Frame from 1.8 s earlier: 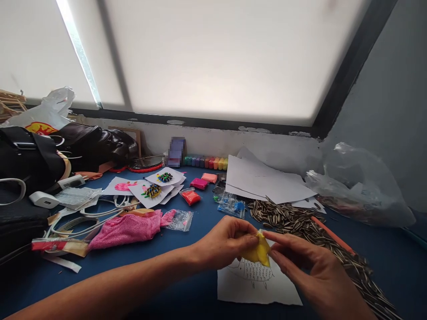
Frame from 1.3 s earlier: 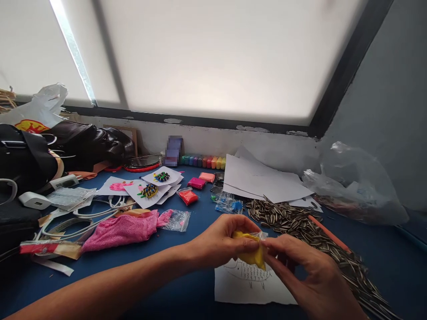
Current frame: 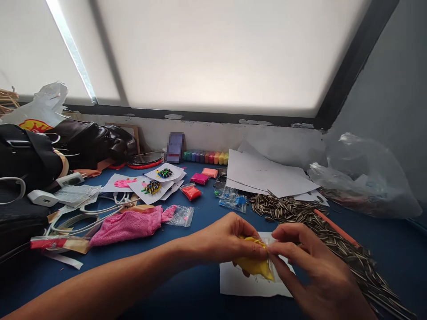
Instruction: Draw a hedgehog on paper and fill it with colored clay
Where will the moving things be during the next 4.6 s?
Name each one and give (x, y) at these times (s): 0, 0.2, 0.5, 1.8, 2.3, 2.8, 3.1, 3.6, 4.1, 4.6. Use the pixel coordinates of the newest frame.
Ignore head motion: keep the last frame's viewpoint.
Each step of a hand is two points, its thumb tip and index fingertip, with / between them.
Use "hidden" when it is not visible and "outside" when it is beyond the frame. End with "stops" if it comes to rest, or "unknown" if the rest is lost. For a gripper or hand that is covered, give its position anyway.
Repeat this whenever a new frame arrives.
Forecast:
small plastic bag of yellow clay: (258, 261) (256, 262) (260, 252) (260, 256) (257, 255) (257, 264) (235, 218) (216, 200) stops
piece of yellow clay: hidden hidden (278, 241) hidden hidden (276, 259) (296, 227) (272, 243) (265, 247) (276, 247)
left hand: (278, 256)/(267, 262) (271, 260)/(263, 261) (276, 245)/(266, 249) (278, 236)/(271, 257) (279, 254)/(270, 255) (277, 265)/(268, 261) (247, 217)/(244, 217) (273, 245)/(274, 238) (280, 257)/(267, 258) (282, 237)/(297, 281)
right hand: (274, 253)/(265, 253) (275, 255)/(269, 256) (279, 240)/(277, 241) (271, 249)/(264, 245) (273, 255)/(261, 247) (281, 259)/(275, 262) (293, 224)/(288, 223) (270, 237)/(277, 248) (263, 252)/(274, 262) (265, 247)/(262, 240)

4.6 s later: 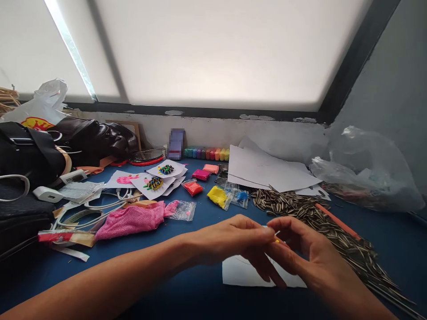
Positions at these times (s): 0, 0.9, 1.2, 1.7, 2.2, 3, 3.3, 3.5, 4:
paper with hedgehog drawing: (251, 271) (251, 271) (251, 271) (255, 250) (258, 245) (258, 239) stops
piece of yellow clay: (278, 238) (269, 235) (270, 238) (268, 243) (259, 242) (255, 239) (255, 240) (256, 242) (257, 245)
left hand: (284, 228)/(298, 271) (276, 238)/(266, 239) (255, 225)/(256, 226) (238, 230)/(239, 221) (242, 232)/(245, 228) (246, 232)/(257, 234) stops
right hand: (267, 239)/(264, 233) (270, 238)/(266, 241) (272, 235)/(270, 244) (270, 240)/(268, 248) (266, 242)/(258, 247) (259, 241)/(255, 248) (258, 244)/(254, 252) (258, 247)/(253, 254) (262, 256)/(255, 267)

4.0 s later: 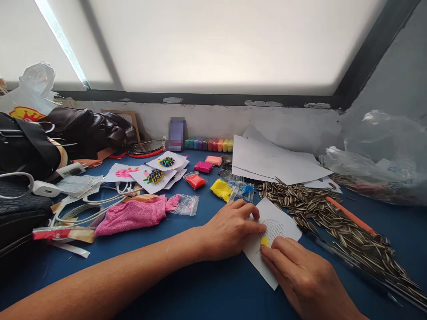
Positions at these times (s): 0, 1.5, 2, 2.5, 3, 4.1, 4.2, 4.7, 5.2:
right hand: (271, 254)/(264, 264) (268, 257)/(264, 270) (285, 241)/(275, 245) (278, 247)/(272, 256) (280, 248)/(263, 250) (287, 247)/(263, 242) (286, 246)/(265, 245) (293, 246)/(269, 242) (299, 266)/(267, 250)

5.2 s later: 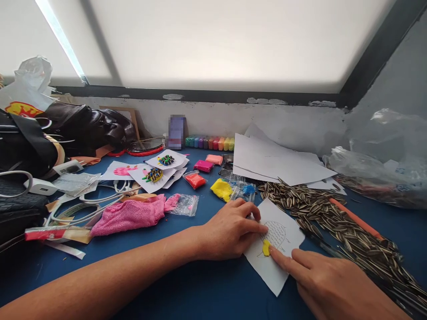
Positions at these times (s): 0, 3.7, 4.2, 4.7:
right hand: (302, 272)/(269, 253) (291, 280)/(259, 253) unknown

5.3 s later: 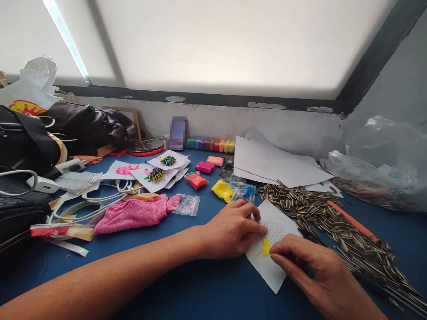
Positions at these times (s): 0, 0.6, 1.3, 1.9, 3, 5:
tiny scrap of yellow clay: (290, 256) (282, 242) (279, 248) (260, 223) stops
left hand: (257, 232)/(269, 236) (294, 248)/(285, 255) (280, 248)/(273, 253) (263, 226)/(261, 231) stops
right hand: (274, 251)/(273, 265) (283, 247)/(280, 250) (292, 247)/(292, 258) (271, 253)/(264, 261) (278, 253)/(268, 262) unknown

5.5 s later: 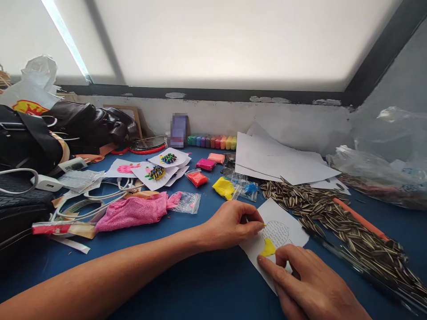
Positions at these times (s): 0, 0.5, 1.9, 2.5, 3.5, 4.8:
left hand: (263, 228)/(264, 234) (263, 228)/(264, 234) (262, 227)/(264, 233) (262, 226)/(262, 230) (263, 227)/(263, 231) (265, 218)/(261, 225)
right hand: (280, 281)/(260, 264) (283, 275)/(262, 259) (289, 272)/(265, 251) (290, 267)/(273, 259) (282, 276)/(264, 251) (308, 253)/(284, 244)

